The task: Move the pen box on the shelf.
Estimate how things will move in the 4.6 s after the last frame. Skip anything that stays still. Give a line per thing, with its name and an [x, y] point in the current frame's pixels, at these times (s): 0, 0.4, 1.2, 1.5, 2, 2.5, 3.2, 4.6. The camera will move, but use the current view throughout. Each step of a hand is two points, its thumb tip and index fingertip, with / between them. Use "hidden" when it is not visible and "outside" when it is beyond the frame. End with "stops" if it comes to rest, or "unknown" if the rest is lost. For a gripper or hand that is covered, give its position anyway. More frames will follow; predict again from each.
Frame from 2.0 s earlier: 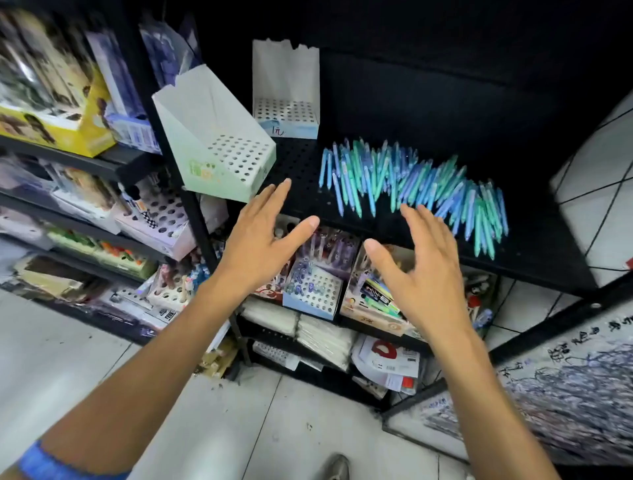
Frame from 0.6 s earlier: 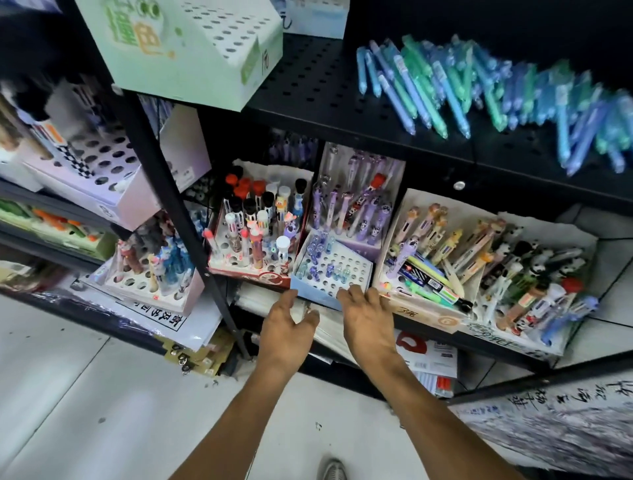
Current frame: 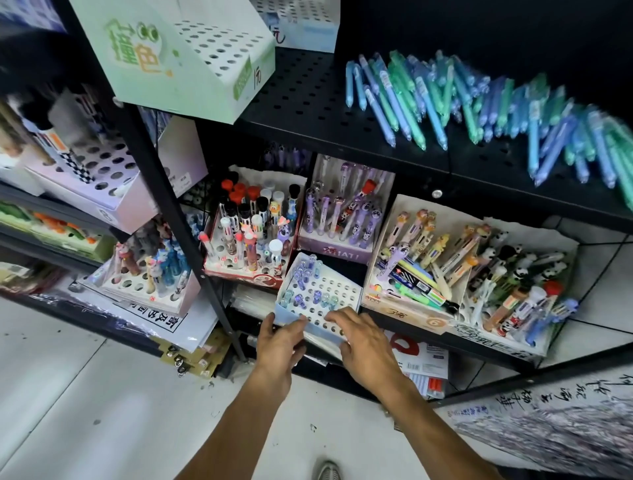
light blue perforated pen tray: [318, 297] [305, 308] [291, 322] [280, 325] [256, 336] [252, 340] [249, 340] [233, 330]
purple pen display box: [345, 210] [345, 210] [348, 209] [345, 213] [339, 236] [335, 254] [335, 257] [341, 247]
left hand: [309, 323]/[282, 312] [295, 322]/[272, 309] [272, 343]/[254, 326] [260, 345]/[240, 327] [237, 360]/[213, 343] [234, 362]/[211, 347] [231, 362]/[209, 345] [211, 351]/[190, 336]
right hand: [342, 344]/[324, 317] [331, 311]/[325, 289] [345, 282]/[339, 253] [350, 272]/[343, 263] [351, 307]/[336, 285] [338, 325]/[327, 308] [346, 316]/[346, 316] [360, 313]/[358, 311]

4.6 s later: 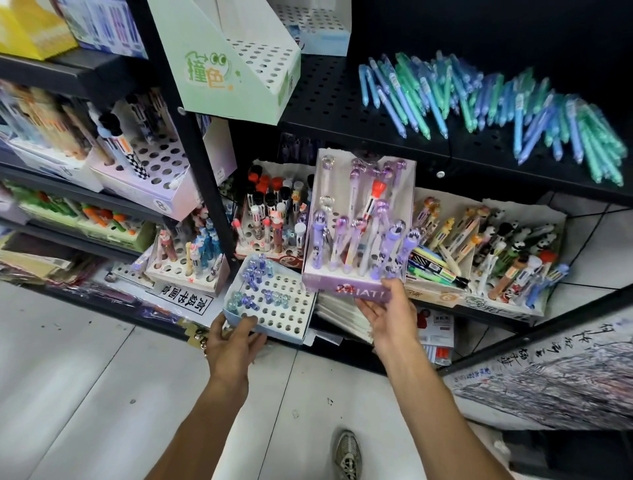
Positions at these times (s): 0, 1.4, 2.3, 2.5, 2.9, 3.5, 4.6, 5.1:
light blue perforated pen tray: [270, 299] [306, 293] [393, 267] [386, 249] [389, 235] [375, 243] [248, 263] [258, 262]
purple pen display box: [360, 224] [485, 330] outside outside outside outside stops
left hand: [254, 316]/[234, 306] [281, 321]/[261, 301] [366, 296]/[341, 269] [364, 279]/[333, 255] [372, 263]/[334, 243] [354, 274]/[325, 257] [247, 288]/[224, 294] [256, 286]/[238, 285]
right hand: [377, 280]/[375, 280] [547, 447]/[531, 444] outside outside outside outside [327, 225]/[334, 207] [314, 212]/[317, 208]

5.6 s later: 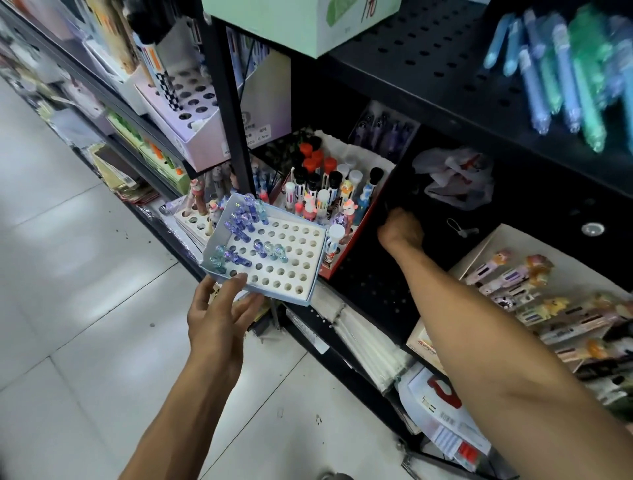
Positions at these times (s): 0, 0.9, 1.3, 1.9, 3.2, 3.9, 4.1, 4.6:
light blue perforated pen tray: [265, 248] [219, 241] [237, 243] [281, 272] [384, 327] [340, 304] [273, 297] [126, 299]
purple pen display box: outside outside outside outside outside hidden hidden [448, 407]
green pen: hidden [390, 218] outside [480, 62] stops
left hand: [244, 276]/[230, 265] [176, 272]/[164, 250] [179, 282]/[165, 242] [237, 299]/[215, 267] [328, 374]/[305, 310] [275, 351]/[263, 305] [203, 338]/[200, 300] [57, 341]/[75, 307]
right hand: [390, 224]/[393, 222] [390, 189]/[406, 153] [529, 4]/[505, 3] [485, 25]/[464, 64] unknown

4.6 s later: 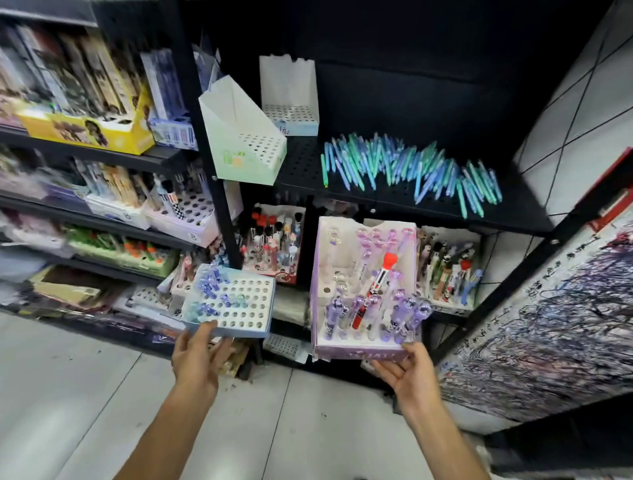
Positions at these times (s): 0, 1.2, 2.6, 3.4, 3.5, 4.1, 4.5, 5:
light blue perforated pen tray: [229, 301] [220, 322] [211, 332] [234, 310] [238, 298] [269, 227] [268, 231] [244, 255]
purple pen display box: [366, 289] [330, 266] [323, 239] [328, 244] [328, 243] [330, 248] stops
left hand: [218, 320]/[200, 321] [205, 328]/[191, 323] [194, 338]/[178, 333] [225, 313]/[215, 307] [232, 297]/[223, 293] [267, 219]/[252, 227] [266, 222]/[251, 233] [285, 188]/[261, 179]
right hand: [397, 346]/[392, 343] [353, 310]/[349, 313] [345, 276]/[347, 281] [343, 279]/[343, 286] [344, 278]/[344, 288] [363, 310]/[361, 315] [367, 306]/[366, 308] [363, 227]/[366, 219]

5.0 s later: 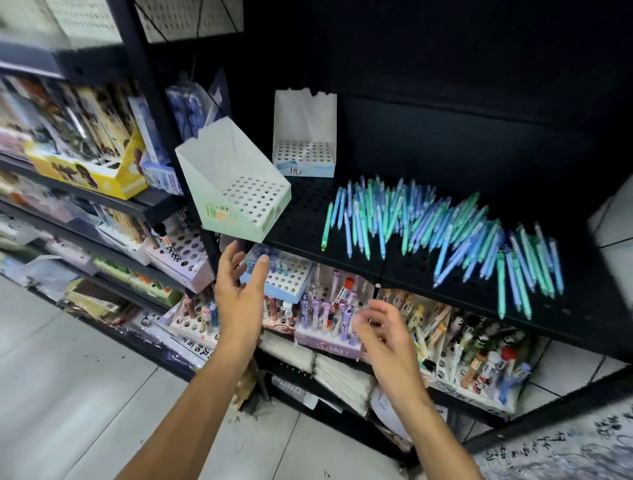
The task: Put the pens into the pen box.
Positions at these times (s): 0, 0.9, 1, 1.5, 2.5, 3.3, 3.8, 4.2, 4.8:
green and white perforated pen box: [234, 184] [255, 193] [265, 193] [254, 214] stops
bunch of blue and green pens: [520, 272] [520, 272] [520, 272] [520, 272] [520, 272] [522, 263] [518, 245] [490, 238] [496, 218]
small bunch of green and blue pens: [544, 259] [544, 259] [544, 259] [544, 259] [541, 246] [573, 247] [562, 217] [529, 226] [513, 190]
left hand: [263, 257]/[240, 241] [264, 236]/[263, 219] [261, 235]/[265, 217] [350, 228]/[365, 222] [514, 272]/[513, 268] [542, 277]/[527, 240] [537, 248]/[521, 231] [501, 224]/[512, 211] [555, 192]/[526, 209]
right hand: [355, 316]/[364, 301] [337, 231]/[334, 228] [339, 226]/[335, 224] [395, 212]/[391, 211] [524, 260]/[549, 261] [571, 253]/[575, 260] [562, 232]/[569, 232] [546, 250]/[555, 237] [520, 213]/[517, 212]

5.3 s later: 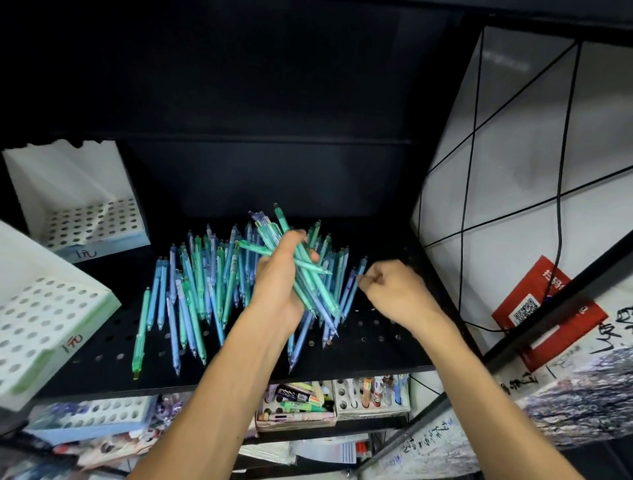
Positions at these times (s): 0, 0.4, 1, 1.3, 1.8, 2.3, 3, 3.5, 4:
bunch of blue and green pens: [295, 272] [327, 256] [328, 253] [279, 267] [297, 278] [318, 281] [273, 269] [196, 271] outside
blue pen: [353, 289] [353, 289] [353, 289] [353, 289] [374, 303] [351, 276] [281, 248] [201, 236] outside
pair of blue and green pens: hidden hidden hidden [347, 277] [347, 277] [350, 273] [354, 269] [302, 235] [39, 281]
left hand: [312, 238]/[304, 243] [363, 247]/[353, 240] [358, 249]/[347, 247] [316, 259]/[306, 252] [328, 261]/[321, 256] [365, 259]/[343, 266] [299, 252]/[301, 252] [230, 245]/[228, 248] outside
right hand: [361, 274]/[369, 290] [413, 250]/[411, 262] [379, 273]/[382, 285] [339, 285]/[359, 297] [362, 296]/[384, 299] [338, 272]/[344, 285] [355, 283]/[367, 283] [300, 238]/[295, 238] [29, 291]/[17, 292]

